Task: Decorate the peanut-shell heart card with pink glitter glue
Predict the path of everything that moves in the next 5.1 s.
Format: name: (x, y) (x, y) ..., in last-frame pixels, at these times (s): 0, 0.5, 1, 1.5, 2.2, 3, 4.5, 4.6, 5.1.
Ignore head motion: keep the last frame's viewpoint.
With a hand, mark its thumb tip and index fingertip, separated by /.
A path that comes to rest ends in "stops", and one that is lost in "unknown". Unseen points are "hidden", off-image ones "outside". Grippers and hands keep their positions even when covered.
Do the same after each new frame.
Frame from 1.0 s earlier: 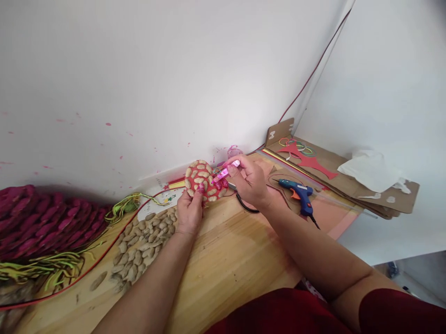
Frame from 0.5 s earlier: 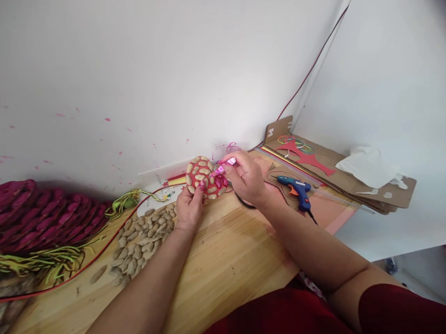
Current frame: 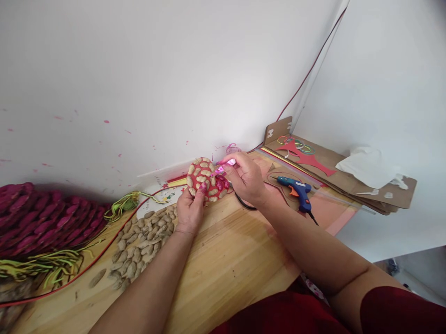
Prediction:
right hand: (224, 164)/(222, 167) (227, 162)/(224, 166) (229, 160)/(226, 165) (230, 158)/(227, 163) (227, 162)/(225, 167) (223, 168)/(220, 171) (220, 171)/(217, 175) stops

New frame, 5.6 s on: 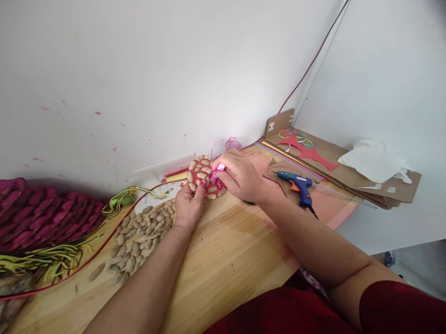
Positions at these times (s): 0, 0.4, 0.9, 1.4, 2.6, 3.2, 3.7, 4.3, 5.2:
pink glitter glue pen: (217, 172) (217, 172) (215, 174) (216, 173) (222, 167) (224, 165) (220, 168) stops
right hand: (215, 170)/(214, 174) (215, 171)/(213, 175) (213, 174)/(213, 178) (214, 171)/(214, 176) (221, 160)/(221, 165) (223, 158)/(223, 163) (218, 165)/(217, 169) stops

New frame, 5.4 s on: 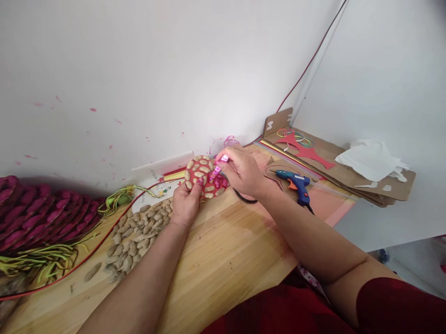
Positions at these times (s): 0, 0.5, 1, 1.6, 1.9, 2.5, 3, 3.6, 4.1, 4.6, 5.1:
pink glitter glue pen: (220, 166) (222, 164) (221, 164) (225, 160) stops
left hand: (203, 178)/(202, 184) (203, 178)/(202, 181) (203, 177)/(198, 187) (205, 178)/(196, 189) (203, 178)/(195, 188) (203, 177)/(193, 189) (202, 177)/(193, 188) (204, 178)/(194, 191) stops
right hand: (218, 161)/(218, 165) (220, 158)/(220, 163) (221, 156)/(222, 163) (226, 149)/(226, 156) (226, 150)/(226, 157) (224, 151)/(224, 158) (227, 149)/(226, 156) (227, 148)/(227, 156) (227, 147)/(227, 155) (228, 147)/(228, 155) (225, 150)/(226, 159)

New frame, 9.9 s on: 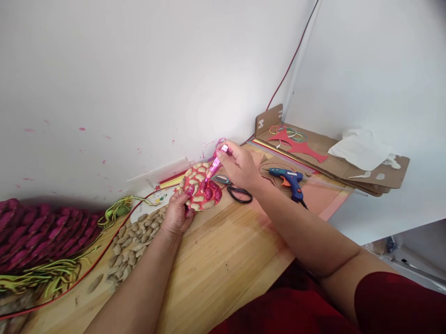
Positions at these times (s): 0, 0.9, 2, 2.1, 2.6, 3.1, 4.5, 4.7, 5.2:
pink glitter glue pen: (217, 161) (217, 162) (216, 164) (217, 163) (215, 164) (207, 175) (203, 179) stops
left hand: (194, 188)/(188, 198) (193, 188)/(187, 198) (195, 187)/(189, 198) (195, 187)/(189, 198) (197, 185)/(189, 196) (196, 182)/(188, 195) (200, 182)/(193, 190) stops
right hand: (216, 151)/(220, 159) (216, 151)/(219, 159) (215, 152)/(219, 160) (215, 152)/(220, 161) (214, 153)/(216, 160) (202, 172)/(204, 176) (199, 177)/(203, 181) stops

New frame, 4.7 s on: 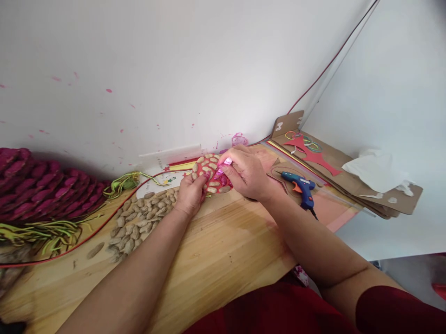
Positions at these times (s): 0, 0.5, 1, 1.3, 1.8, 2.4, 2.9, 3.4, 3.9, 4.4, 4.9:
pink glitter glue pen: (223, 167) (223, 168) (228, 164) (228, 163) (222, 168) (222, 169) (223, 168) (225, 167) (222, 170) (236, 153) (233, 156)
right hand: (220, 165)/(221, 169) (221, 166)/(221, 170) (225, 161)/(225, 165) (226, 160)/(224, 165) (221, 165)/(219, 168) (220, 166)/(219, 169) (222, 165)/(221, 168) (222, 164)/(221, 167) (221, 167)/(221, 171) (240, 142)/(237, 147) (235, 148)/(233, 154)

